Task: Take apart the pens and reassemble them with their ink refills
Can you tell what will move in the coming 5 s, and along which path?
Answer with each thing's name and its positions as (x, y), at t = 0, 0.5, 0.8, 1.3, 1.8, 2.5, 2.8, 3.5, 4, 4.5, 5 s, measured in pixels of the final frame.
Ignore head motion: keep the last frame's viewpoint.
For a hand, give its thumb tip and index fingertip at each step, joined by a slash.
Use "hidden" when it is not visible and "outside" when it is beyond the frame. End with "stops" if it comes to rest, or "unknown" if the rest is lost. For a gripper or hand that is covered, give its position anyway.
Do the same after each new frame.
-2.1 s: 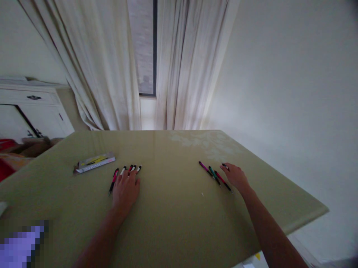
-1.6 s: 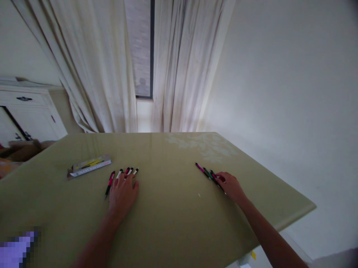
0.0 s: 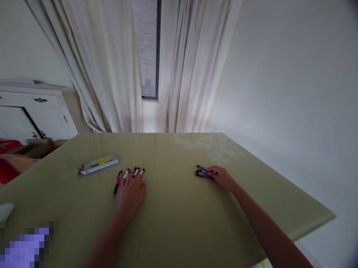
blue pen with black grip: (204, 170) (207, 171) (221, 170) (225, 176) stops
bunch of purple, green and red pens: (204, 174) (206, 173) (219, 172) (222, 177) stops
white pen barrel with black clicker: (142, 172) (142, 172) (139, 171) (154, 174) (176, 181) (175, 181) (174, 182) (173, 183) (177, 180) (178, 178) (192, 173)
black pen grip section: hidden hidden hidden (146, 181) (166, 184) (162, 185) (164, 186) (162, 187) (159, 184) (155, 182) (155, 188)
left hand: (142, 182)/(141, 176) (142, 182)/(140, 176) (136, 181)/(135, 174) (145, 180)/(145, 181) (163, 188)/(164, 188) (160, 187)/(160, 190) (161, 187)/(160, 191) (162, 190)/(161, 192) (158, 185)/(161, 186) (155, 183)/(157, 184) (161, 186)/(158, 191)
right hand: (208, 172)/(205, 172) (208, 176)/(206, 174) (220, 175)/(220, 176) (177, 171)/(176, 166) (171, 186)/(172, 192) (169, 185)/(169, 186) (169, 186)/(168, 186) (169, 188)/(169, 186) (174, 183)/(173, 182) (176, 180)/(175, 179) (192, 176)/(191, 173)

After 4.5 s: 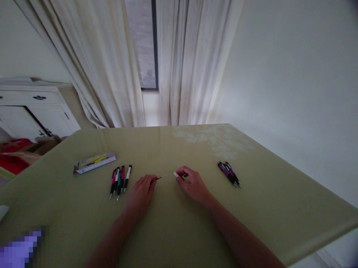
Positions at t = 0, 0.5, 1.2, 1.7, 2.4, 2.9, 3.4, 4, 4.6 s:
white pen barrel with black clicker: (178, 176) (194, 169) (194, 173) stops
black pen grip section: (153, 181) (153, 187) hidden hidden hidden hidden (157, 188) hidden hidden
thin ink refill: (160, 177) (164, 180) (169, 184) (171, 181) (189, 161) (188, 167) (176, 171) (174, 173) (167, 183)
left hand: (155, 180)/(158, 181) (161, 183)/(158, 188) (162, 187)/(168, 184) (161, 186)/(167, 180) (158, 184)/(162, 179) (159, 183)/(160, 186) (159, 189)/(161, 185) (161, 185)/(163, 186) (163, 184)/(164, 180)
right hand: (177, 177)/(176, 176) (195, 171)/(194, 168) (174, 181)/(174, 183) (176, 179)/(176, 181) (190, 165)/(190, 168) (192, 169)/(192, 171) (181, 173)/(181, 175) (179, 175)/(179, 177) (173, 182)/(175, 182)

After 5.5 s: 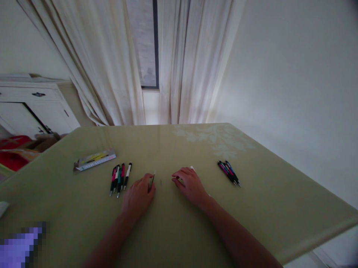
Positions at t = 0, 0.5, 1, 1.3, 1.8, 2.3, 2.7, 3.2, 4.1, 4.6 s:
black pen grip section: (176, 178) (173, 186) (174, 176) (173, 177) stops
thin ink refill: (153, 180) (162, 181) (153, 177) (151, 179) (152, 183) (153, 180) (153, 180) (166, 179) (173, 171) (167, 177)
left hand: (152, 183)/(152, 178) (160, 176)/(167, 177) (151, 180)/(149, 185) (152, 184)/(148, 191) (149, 178)/(145, 192) (151, 183)/(147, 188) (147, 184)/(146, 188) (161, 181)/(163, 181) (159, 184)/(162, 187) (157, 177)/(162, 176)
right hand: (173, 178)/(173, 178) (162, 190)/(161, 189) (175, 183)/(178, 185) (173, 182)/(178, 184) (164, 200)/(176, 205) (170, 188)/(181, 196) (175, 178)/(185, 186) (169, 182)/(167, 174) (177, 173)/(176, 174) (174, 175)/(174, 177)

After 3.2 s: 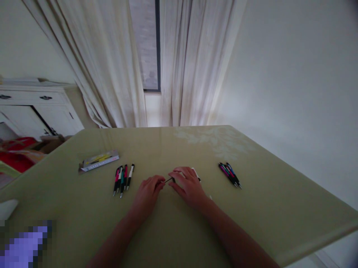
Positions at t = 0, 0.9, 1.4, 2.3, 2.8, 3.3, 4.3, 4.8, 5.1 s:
black pen grip section: (173, 180) (173, 180) (173, 180) (173, 180) (173, 180) (170, 183) (156, 177) (157, 180) (162, 186)
thin ink refill: (168, 180) (174, 172) (169, 178) (170, 178) (168, 181) (176, 171) (173, 175) (170, 180) (169, 184)
small metal pen spring: hidden hidden (162, 178) (163, 178) (163, 182) (172, 168) (169, 173) (166, 179) hidden
left hand: (162, 182)/(164, 183) (160, 185)/(163, 188) (159, 178)/(164, 177) (159, 178)/(163, 177) (164, 181)/(165, 174) (167, 190)/(176, 187) (159, 178)/(158, 171) (161, 180)/(164, 178) (165, 187)/(169, 185)
right hand: (170, 183)/(169, 175) (178, 174)/(178, 175) (176, 176)/(175, 179) (176, 176)/(175, 179) (172, 181)/(172, 182) (178, 173)/(177, 175) (174, 177)/(174, 178) (172, 181)/(173, 182) (170, 185)/(171, 185)

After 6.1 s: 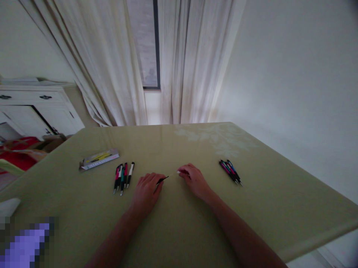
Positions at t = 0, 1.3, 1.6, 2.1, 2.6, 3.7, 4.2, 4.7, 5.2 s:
white pen barrel with black clicker: (182, 173) (176, 181) (176, 182) (179, 179) (179, 177) stops
black pen grip section: (160, 181) (163, 184) (164, 186) (166, 180) (166, 179) (167, 177) (167, 177) stops
left hand: (162, 181)/(166, 179) (168, 185)/(170, 183) (169, 186)/(171, 184) (164, 182)/(162, 179) (163, 178)/(162, 178) (163, 178)/(163, 176) (163, 177)/(163, 178) (167, 180)/(166, 177) (168, 178)/(168, 176)
right hand: (180, 173)/(178, 173) (169, 184)/(172, 182) (169, 185)/(171, 185) (173, 178)/(174, 180) (172, 178)/(175, 179) (173, 177)/(176, 177) (173, 177)/(176, 178) (176, 174)/(180, 178) (178, 171)/(182, 161)

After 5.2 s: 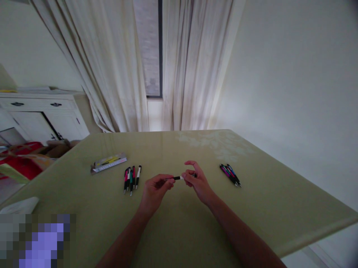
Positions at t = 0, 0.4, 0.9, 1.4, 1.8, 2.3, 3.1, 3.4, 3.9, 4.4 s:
white pen barrel with black clicker: (187, 176) (185, 171) (234, 158) (236, 170) stops
black pen grip section: (176, 178) (175, 176) (201, 178) (223, 180) (240, 181) stops
white pen with black grip: (138, 176) (138, 176) (140, 169) (145, 172) (172, 181) (176, 185) (175, 186) (177, 184) (177, 188) (177, 185)
left hand: (174, 180)/(173, 178) (174, 181)/(173, 179) (146, 175)/(144, 170) (139, 175)/(140, 174) (168, 182)/(170, 181) (170, 186)/(172, 188) (171, 188)/(173, 189) (169, 185)/(168, 191) (172, 191)/(174, 192) (173, 188)/(173, 186)
right hand: (183, 173)/(186, 165) (183, 172)/(183, 165) (229, 158)/(226, 162) (234, 168)/(233, 167) (170, 183)/(170, 182) (174, 188)/(175, 188) (175, 189)/(176, 189) (176, 188)/(176, 189) (176, 190)/(177, 196) (176, 189)/(177, 189)

